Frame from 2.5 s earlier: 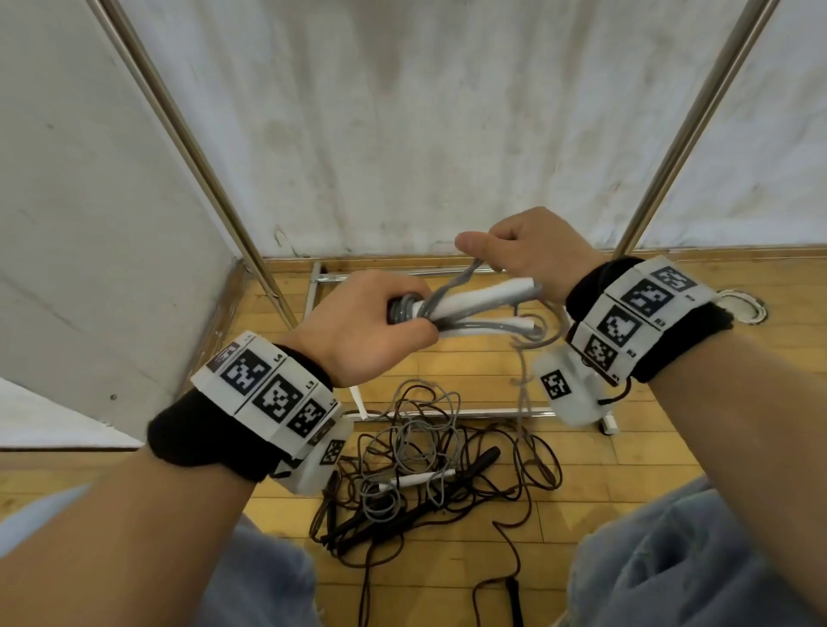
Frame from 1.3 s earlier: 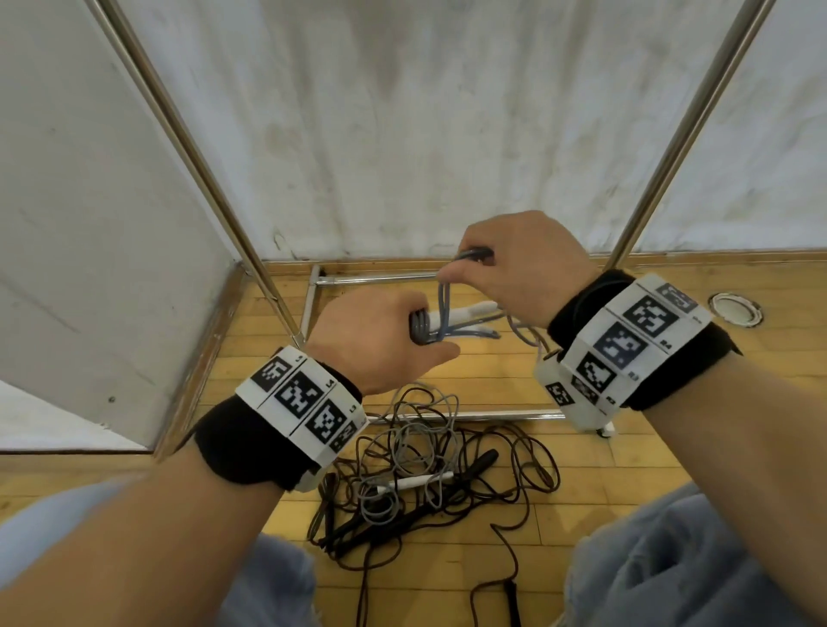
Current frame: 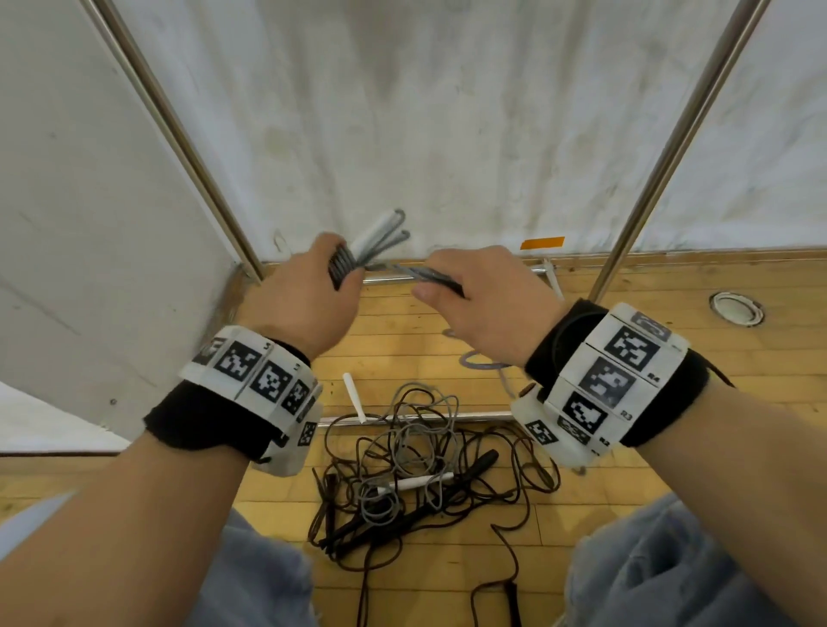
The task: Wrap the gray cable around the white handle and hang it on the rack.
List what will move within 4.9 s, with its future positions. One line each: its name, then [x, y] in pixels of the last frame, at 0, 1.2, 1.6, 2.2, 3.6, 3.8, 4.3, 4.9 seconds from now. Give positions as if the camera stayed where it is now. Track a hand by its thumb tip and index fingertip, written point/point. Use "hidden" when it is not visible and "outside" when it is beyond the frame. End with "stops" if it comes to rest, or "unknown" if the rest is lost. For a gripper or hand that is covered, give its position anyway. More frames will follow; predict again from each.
gray jump rope with white handles: [351, 259] [408, 281] [354, 242] [411, 318] [405, 270] [405, 269] [360, 262] [426, 349]
left hand: [359, 262]/[341, 238] [418, 284]/[432, 288] [348, 207]/[365, 228] [421, 327]/[406, 316] [444, 271]/[421, 285] [445, 269]/[420, 279] [389, 257]/[365, 241] [446, 372]/[438, 346]
right hand: [411, 280]/[446, 299] [453, 254]/[463, 292] [389, 310]/[406, 321] [420, 268]/[459, 292] [431, 267]/[433, 295] [429, 261]/[433, 296] [414, 316]/[440, 335] [424, 303]/[437, 322]

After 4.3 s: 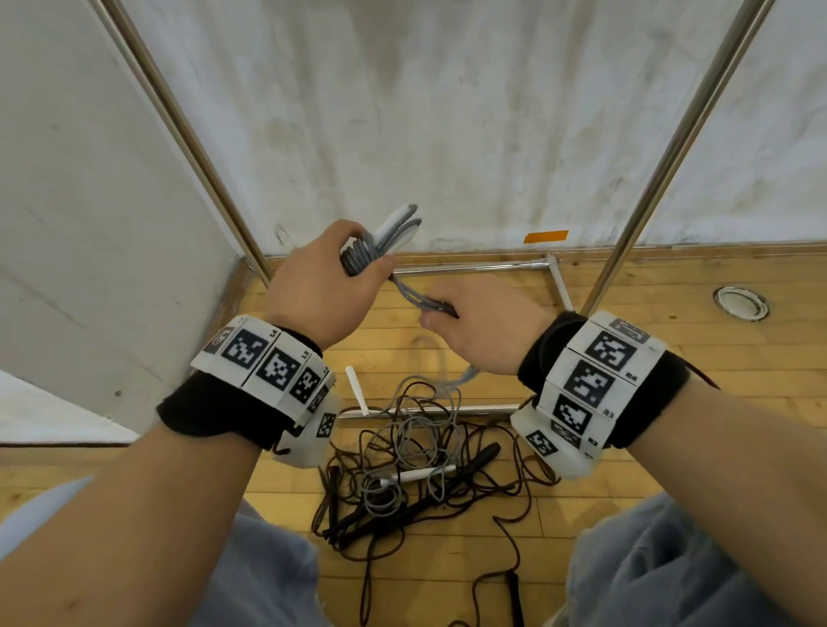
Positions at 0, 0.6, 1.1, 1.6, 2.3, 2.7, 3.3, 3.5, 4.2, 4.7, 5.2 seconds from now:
gray jump rope with white handles: [364, 253] [430, 341] [431, 327] [387, 267] [390, 280] [421, 341] [421, 325] [386, 277] [398, 304] [429, 316] [413, 279]
left hand: [394, 249]/[369, 233] [450, 364]/[442, 338] [462, 342]/[435, 344] [398, 210]/[412, 246] [411, 280]/[391, 269] [441, 325]/[439, 340] [464, 301]/[457, 323] [409, 226]/[417, 259] [412, 313]/[401, 307] [469, 325]/[428, 322] [445, 260]/[438, 285]
right hand: [419, 308]/[445, 327] [428, 295]/[441, 314] [446, 261]/[454, 279] [428, 227]/[425, 278] [427, 320]/[453, 336] [431, 276]/[438, 303] [454, 235]/[463, 273] [429, 246]/[434, 274] [444, 309]/[447, 322] [435, 268]/[429, 291] [441, 242]/[454, 273]

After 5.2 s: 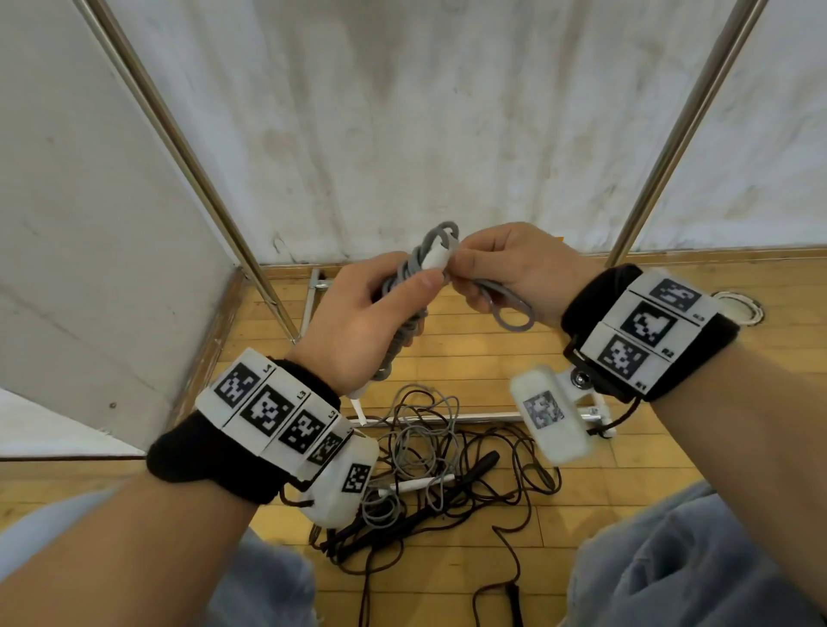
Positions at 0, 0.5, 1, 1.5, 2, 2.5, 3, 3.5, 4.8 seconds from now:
gray jump rope with white handles: [408, 291] [396, 279] [413, 291] [408, 298] [399, 296] [406, 303] [398, 309] [405, 322] [401, 313]
left hand: [439, 273]/[433, 296] [427, 270]/[403, 279] [431, 309]/[429, 273] [442, 296]/[430, 256] [431, 280]/[405, 259] [424, 266]/[429, 237] [432, 264]/[423, 265] [398, 232]/[419, 278] [387, 228]/[429, 272]
right hand: [436, 254]/[450, 285] [424, 286]/[427, 306] [442, 288]/[441, 309] [444, 284]/[426, 287] [436, 285]/[427, 291] [440, 277]/[417, 258] [439, 267]/[435, 252] [431, 247]/[435, 244] [431, 256]/[411, 219]

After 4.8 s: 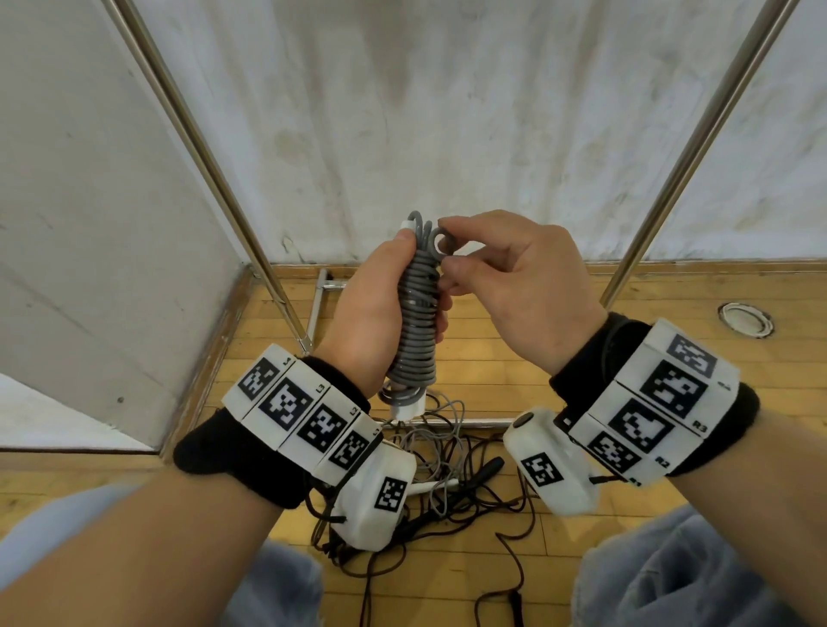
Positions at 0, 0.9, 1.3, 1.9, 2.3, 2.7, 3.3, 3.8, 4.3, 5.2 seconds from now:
gray jump rope with white handles: [417, 317] [431, 334] [431, 339] [435, 334] [434, 326] [433, 342] [417, 293] [426, 281] stops
left hand: [405, 231]/[446, 276] [438, 251]/[457, 282] [436, 248]/[459, 295] [436, 238]/[470, 287] [432, 229]/[461, 270] [448, 248]/[479, 303] [461, 266]/[449, 285] [462, 272]/[445, 263] [461, 287]/[444, 266] [457, 264]/[464, 271]
right hand: [449, 260]/[431, 223] [458, 254]/[445, 252] [449, 257]/[429, 252] [453, 249]/[451, 265] [462, 251]/[442, 231] [459, 261]/[460, 263] [456, 209]/[488, 278] [442, 263]/[466, 321] [452, 268]/[465, 323] [469, 260]/[485, 288]

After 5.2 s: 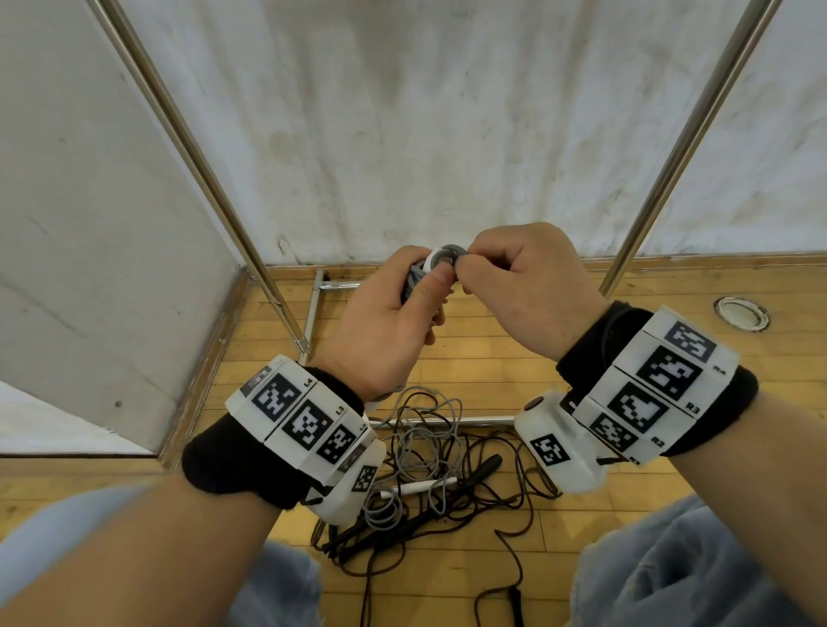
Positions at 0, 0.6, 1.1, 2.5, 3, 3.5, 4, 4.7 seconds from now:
gray jump rope with white handles: [420, 281] [421, 293] [406, 278] [432, 333] [380, 115] hidden hidden outside
left hand: [446, 263]/[454, 270] [450, 288]/[433, 277] [426, 260]/[430, 264] [440, 241]/[444, 252] outside unknown
right hand: [458, 259]/[475, 286] [431, 258]/[455, 299] [447, 274]/[462, 304] [443, 219]/[435, 231] unknown

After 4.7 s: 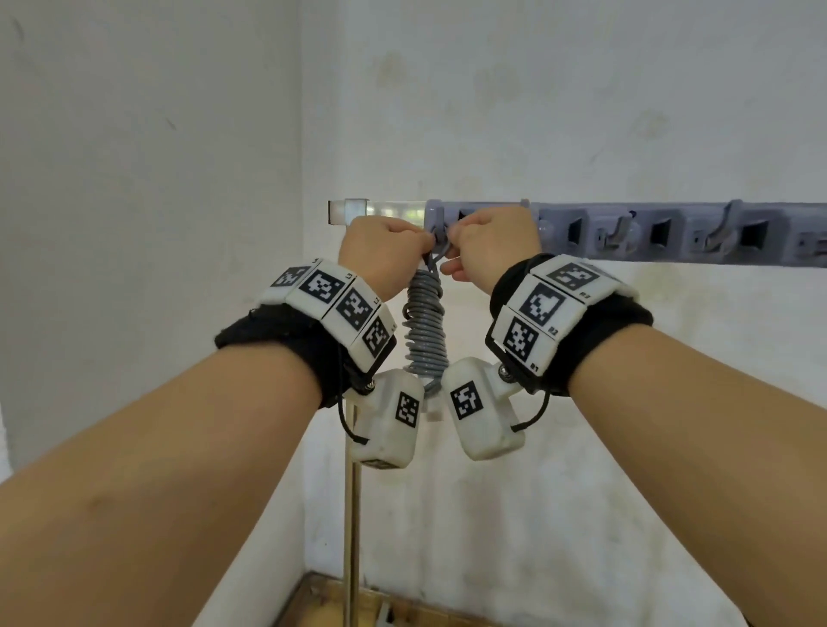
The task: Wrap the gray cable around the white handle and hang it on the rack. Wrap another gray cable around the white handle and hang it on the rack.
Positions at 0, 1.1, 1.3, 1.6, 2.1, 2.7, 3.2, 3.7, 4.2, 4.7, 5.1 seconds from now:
left hand: [432, 240]/[441, 242] outside outside outside outside outside outside outside outside outside outside
right hand: [449, 229]/[442, 237] outside outside outside outside outside outside outside outside outside outside

